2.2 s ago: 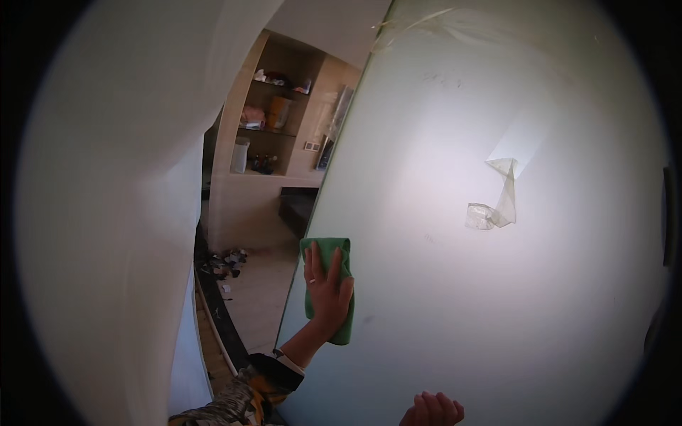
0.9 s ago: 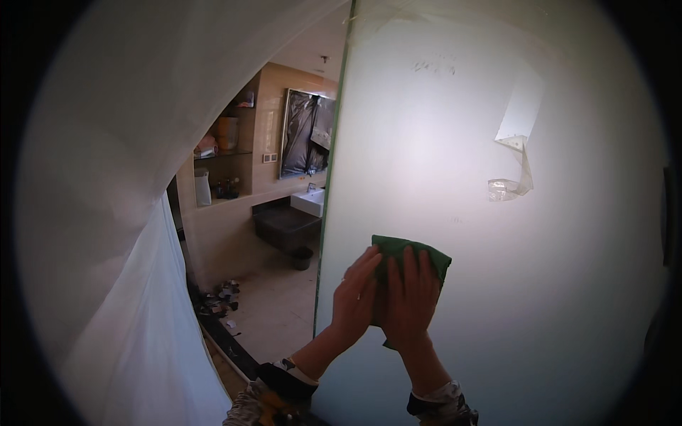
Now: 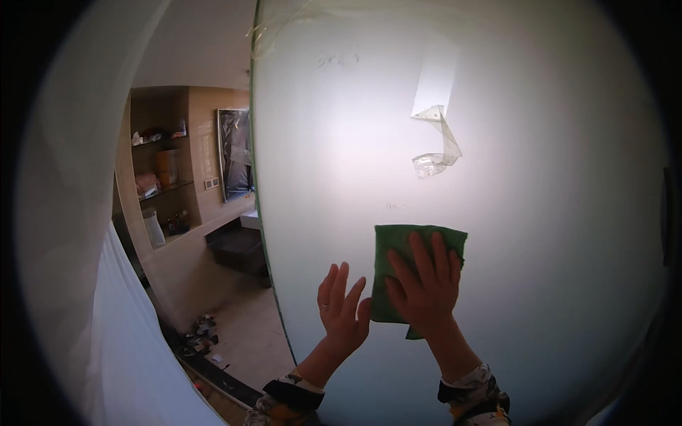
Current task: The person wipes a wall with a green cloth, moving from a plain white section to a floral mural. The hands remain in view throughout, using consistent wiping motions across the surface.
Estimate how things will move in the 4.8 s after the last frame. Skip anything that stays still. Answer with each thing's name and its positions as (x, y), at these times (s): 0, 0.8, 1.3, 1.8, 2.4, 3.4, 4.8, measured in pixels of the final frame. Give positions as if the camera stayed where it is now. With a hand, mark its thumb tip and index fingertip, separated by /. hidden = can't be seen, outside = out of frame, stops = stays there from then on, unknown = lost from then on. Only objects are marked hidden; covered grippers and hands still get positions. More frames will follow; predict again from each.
green cleaning cloth: (418, 275) (400, 278) (453, 266) (532, 278) (528, 283) (482, 254) (544, 240)
left hand: (367, 298)/(363, 279) (374, 317)/(358, 283) (369, 299)/(359, 273) (438, 302)/(436, 280) (482, 297)/(478, 268) (454, 277)/(451, 271) (480, 273)/(478, 252)
right hand: (392, 275)/(394, 254) (368, 290)/(370, 261) (424, 278)/(428, 250) (508, 280)/(516, 262) (493, 304)/(506, 271) (455, 262)/(463, 245) (520, 249)/(528, 229)

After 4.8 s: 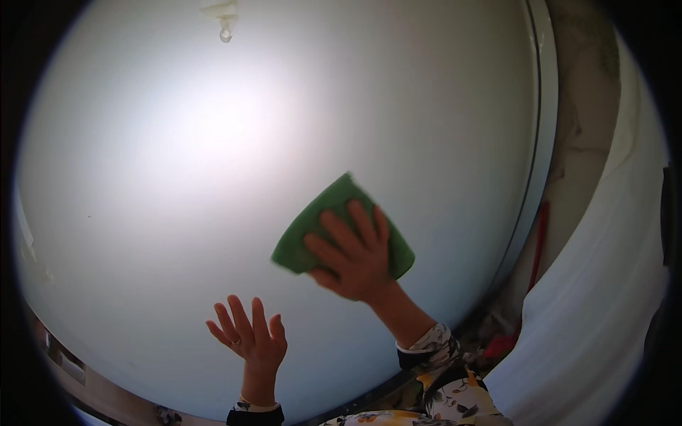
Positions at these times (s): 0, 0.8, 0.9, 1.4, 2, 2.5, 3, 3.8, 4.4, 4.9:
green cleaning cloth: (343, 234) (406, 241) (371, 221) (304, 203) (203, 265) (233, 285) (247, 190) (305, 171) (333, 208) (278, 174)
left hand: (274, 317)/(253, 297) (327, 306)/(326, 290) (327, 294)/(327, 280) (302, 284)/(295, 271) (265, 309)/(258, 303) (254, 311)/(242, 307) (253, 281)/(237, 271) (262, 252)/(252, 239) (262, 233)/(251, 218) (272, 229)/(256, 213)
right hand: (308, 268)/(306, 236) (390, 242)/(412, 207) (351, 236)/(363, 193) (271, 228)/(267, 189) (198, 292)/(177, 282) (227, 302)/(211, 297) (227, 226)/(217, 203) (289, 183)/(293, 156) (320, 214)/(333, 193) (253, 209)/(250, 181)

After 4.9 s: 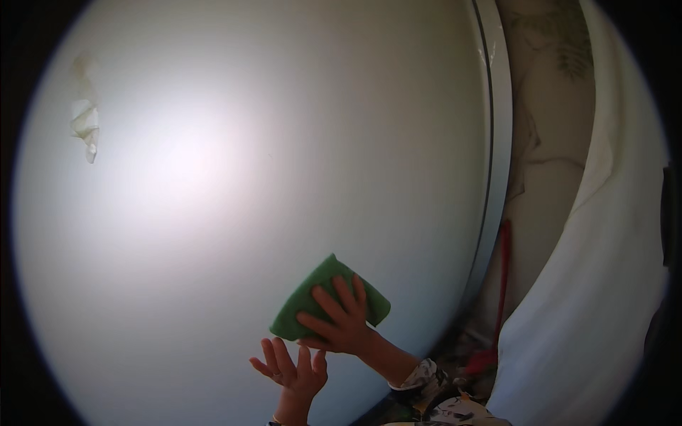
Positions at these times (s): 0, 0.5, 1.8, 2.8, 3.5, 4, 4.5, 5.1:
green cleaning cloth: (330, 301) (327, 299) (323, 327) (375, 298) (326, 321) (342, 277) (373, 289) (373, 305)
left hand: (320, 353)/(302, 341) (308, 359)/(292, 345) (313, 356)/(292, 337) (297, 343)/(286, 329) (313, 355)/(299, 341) (305, 354)/(291, 338) (302, 347)/(292, 335) (297, 346)/(290, 335)
right hand: (301, 342)/(297, 311) (287, 337)/(280, 312) (297, 354)/(290, 337) (362, 300)/(373, 280) (299, 348)/(295, 329) (316, 293)/(315, 268) (357, 290)/(365, 270) (357, 314)/(360, 296)

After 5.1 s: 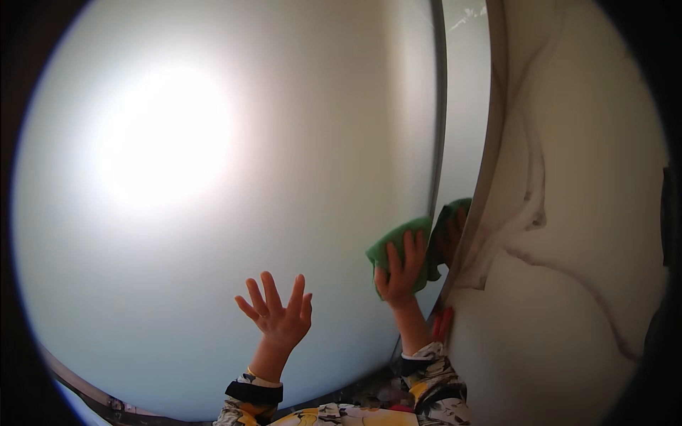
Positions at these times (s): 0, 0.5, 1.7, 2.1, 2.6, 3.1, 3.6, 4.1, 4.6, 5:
green cleaning cloth: (401, 256) (423, 204) (414, 189) (339, 243) (448, 205) (377, 168) (356, 268) (339, 172) (290, 267) (335, 185)
left hand: (305, 292)/(298, 275) (314, 290)/(308, 273) (317, 299)/(310, 282) (315, 294)/(301, 275) (305, 286)/(296, 269) (302, 291)/(292, 271) (289, 309)/(289, 298) (268, 307)/(258, 295) (256, 310)/(238, 302) (253, 280)/(247, 272)
right hand: (381, 264)/(388, 243) (382, 213)/(401, 175) (390, 189)/(404, 155) (308, 261)/(297, 242) (429, 208)/(439, 184) (350, 181)/(357, 143) (336, 284)/(326, 275) (315, 185)/(322, 143) (266, 289)/(248, 278) (315, 202)/(306, 185)

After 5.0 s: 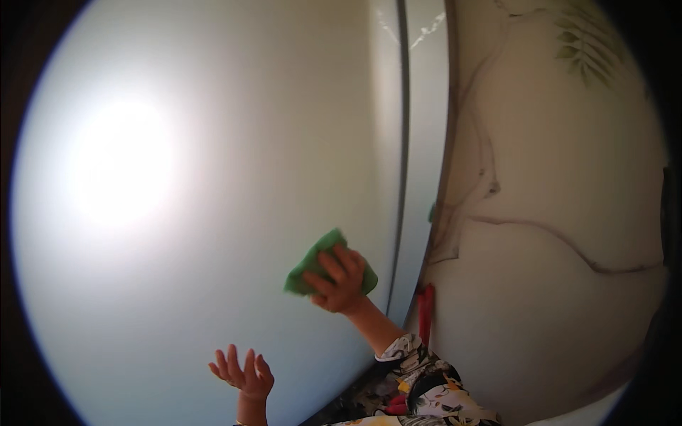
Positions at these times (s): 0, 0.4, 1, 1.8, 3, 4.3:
green cleaning cloth: (331, 268) (326, 257) (257, 263) (276, 313) (282, 353) (291, 339)
left hand: (257, 357)/(250, 350) (251, 370)/(254, 365) (255, 371)/(262, 363) (264, 365)/(265, 353) (257, 365)/(254, 355) (265, 314)/(261, 304)
right hand: (312, 284)/(305, 271) (330, 250)/(331, 229) (238, 268)/(227, 245) (265, 322)/(255, 309) (280, 361)/(272, 353) (296, 329)/(289, 322)

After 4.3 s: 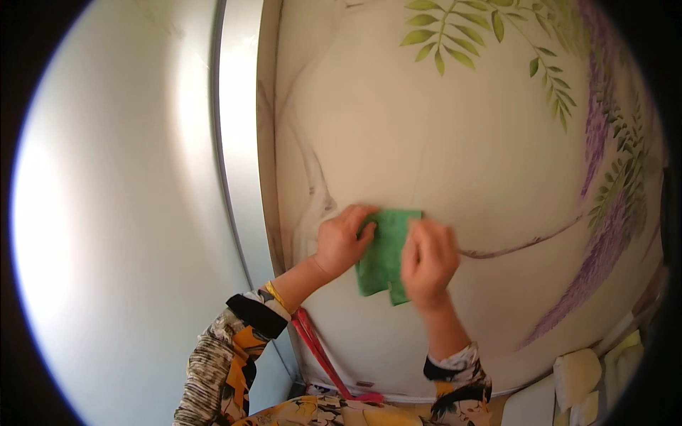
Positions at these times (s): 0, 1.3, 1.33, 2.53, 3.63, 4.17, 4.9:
green cleaning cloth: (389, 252) (370, 234) (370, 225) (402, 230) (354, 298) (380, 210) (451, 258)
left hand: (371, 224)/(374, 211) (308, 241)/(310, 227) (309, 245)/(310, 231) (292, 261)/(299, 249) (298, 255)/(307, 245) (303, 255)/(311, 246) (295, 264)/(301, 256)
right hand: (403, 240)/(403, 226) (360, 243)/(354, 226) (358, 231)/(353, 212) (392, 241)/(383, 220) (359, 308)/(350, 300) (351, 223)/(356, 196) (434, 258)/(444, 243)

